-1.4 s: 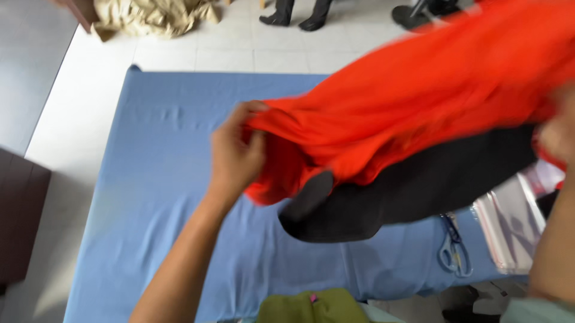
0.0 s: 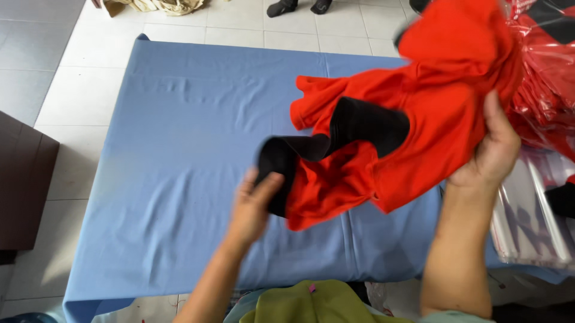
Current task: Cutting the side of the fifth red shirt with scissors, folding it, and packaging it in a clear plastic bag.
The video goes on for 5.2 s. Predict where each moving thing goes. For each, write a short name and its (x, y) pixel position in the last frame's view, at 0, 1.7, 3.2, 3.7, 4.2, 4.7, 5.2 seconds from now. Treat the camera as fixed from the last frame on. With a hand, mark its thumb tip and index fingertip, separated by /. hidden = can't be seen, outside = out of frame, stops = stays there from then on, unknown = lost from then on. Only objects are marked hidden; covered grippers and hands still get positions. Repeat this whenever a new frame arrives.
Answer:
red polo shirt with black collar: (413, 121) (348, 141) (304, 201) (303, 202) (298, 198) (297, 196) (305, 203)
left hand: (280, 183)/(278, 172) (211, 36)/(223, 25) (319, 237)/(319, 165) (308, 243)/(314, 188) (288, 243)/(307, 239) (297, 230)/(308, 226) (315, 201)/(313, 199)
right hand: (493, 98)/(488, 73) (495, 73)/(528, 76) (342, 230)/(342, 223) (368, 185)/(368, 184) (325, 200)/(323, 204) (398, 223)/(398, 216) (451, 278)/(458, 284)

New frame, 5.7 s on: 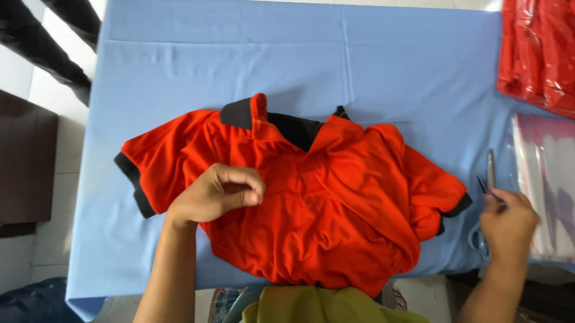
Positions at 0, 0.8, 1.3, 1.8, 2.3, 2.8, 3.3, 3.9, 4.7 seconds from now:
red polo shirt with black collar: (305, 197) (308, 188) (296, 184) (292, 186) (297, 196) (295, 205) (291, 202) (290, 201) (296, 200)
small dark blue thread snips: (490, 193) (361, 130) (348, 129) (342, 136) (344, 138) (343, 133) (347, 133) (331, 147) (327, 139)
left hand: (264, 198)/(261, 205) (306, 167)/(292, 146) (306, 136)/(307, 137) (277, 119)/(285, 120) (307, 152)/(308, 141) (315, 143)/(312, 138) (315, 134)/(318, 135) (312, 134)/(316, 138) (313, 136)/(317, 140)
right hand: (493, 206)/(496, 196) (334, 155)/(351, 133) (335, 141)/(333, 136) (329, 146)/(326, 137) (328, 149)/(327, 138) (327, 146)/(326, 139) (327, 143)/(329, 136) (326, 154)/(331, 146) (326, 147)/(336, 153)

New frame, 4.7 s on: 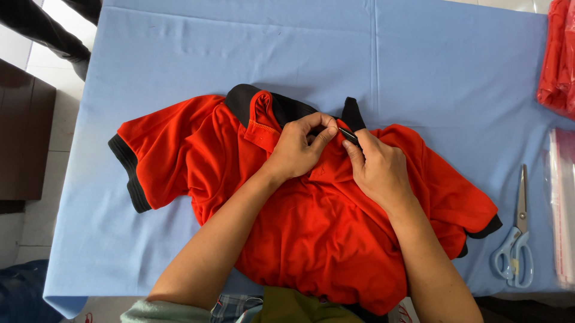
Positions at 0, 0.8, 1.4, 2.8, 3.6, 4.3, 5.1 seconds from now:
small dark blue thread snips: (350, 137) (378, 134) (382, 134) (385, 128) (386, 128) (374, 151) (357, 151)
left hand: (335, 132)/(338, 138) (348, 140)/(348, 136) (341, 140)/(346, 144) (342, 146)/(348, 142) (352, 152)/(347, 148) (332, 135)/(335, 140) (333, 139)/(335, 143)
right hand: (347, 147)/(357, 154) (358, 141)/(356, 139) (363, 142)/(360, 141) (368, 139)/(364, 133) (368, 139)/(364, 134) (356, 149)/(361, 147) (345, 155)/(353, 163)

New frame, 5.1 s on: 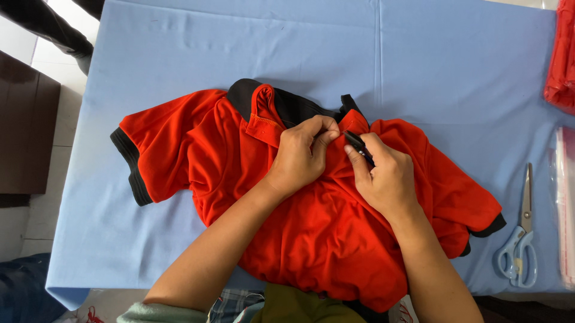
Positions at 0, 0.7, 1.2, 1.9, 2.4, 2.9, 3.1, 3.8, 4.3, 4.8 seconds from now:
small dark blue thread snips: (359, 147) (385, 138) (401, 114) (406, 118) (375, 112) (352, 150) (365, 142) (367, 147) (353, 154) (358, 148)
left hand: (336, 134)/(338, 138) (333, 133)/(336, 140) (232, 96)/(260, 118) (183, 220)/(168, 203) (319, 191)/(312, 141) (316, 168)/(309, 161) (305, 158)/(309, 159) (302, 142)/(309, 145) (318, 158)/(315, 141) (311, 148)/(314, 144)
right hand: (347, 151)/(356, 159) (365, 140)/(372, 136) (386, 120)/(383, 128) (387, 119)/(387, 126) (351, 123)/(372, 117) (334, 165)/(342, 156) (342, 156)/(347, 151) (344, 160)/(349, 156) (332, 169)/(338, 163) (334, 160)/(335, 154)

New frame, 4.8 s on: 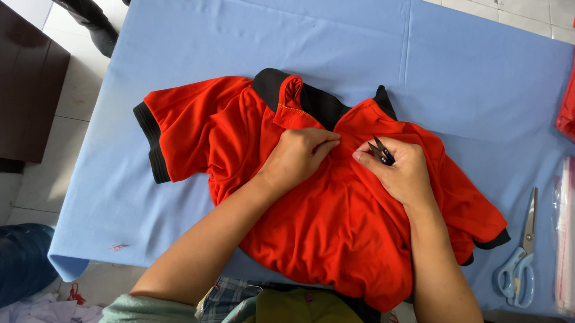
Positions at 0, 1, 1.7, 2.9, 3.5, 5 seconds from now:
small dark blue thread snips: (382, 152) (383, 151) (380, 154) (362, 157) (369, 152) (429, 91)
left hand: (335, 146)/(338, 143) (342, 151)/(342, 153) (341, 153)/(345, 152) (343, 146)/(343, 149) (336, 142)/(338, 147) (339, 196)/(325, 132)
right hand: (355, 161)/(358, 155) (356, 153)/(356, 149) (351, 152)/(353, 147) (354, 164)/(363, 172) (363, 155)/(368, 168) (415, 95)/(402, 94)

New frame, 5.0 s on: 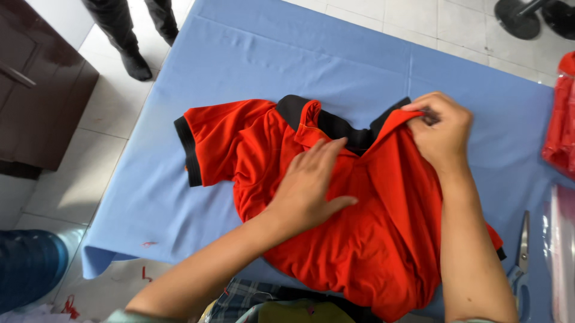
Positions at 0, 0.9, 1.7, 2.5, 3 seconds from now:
red polo shirt with black collar: (346, 202) (341, 202) (330, 199) stops
small dark blue thread snips: (429, 117) (450, 252) (462, 246) (460, 248) (454, 254)
left hand: (353, 201)/(343, 145) (346, 185)/(349, 184) (401, 234)/(402, 220) (420, 224)/(416, 226) (416, 220)/(413, 222)
right hand: (417, 120)/(407, 118) (436, 239)/(434, 228) (439, 232)/(435, 247) (451, 234)/(442, 243) (429, 244)/(424, 245)

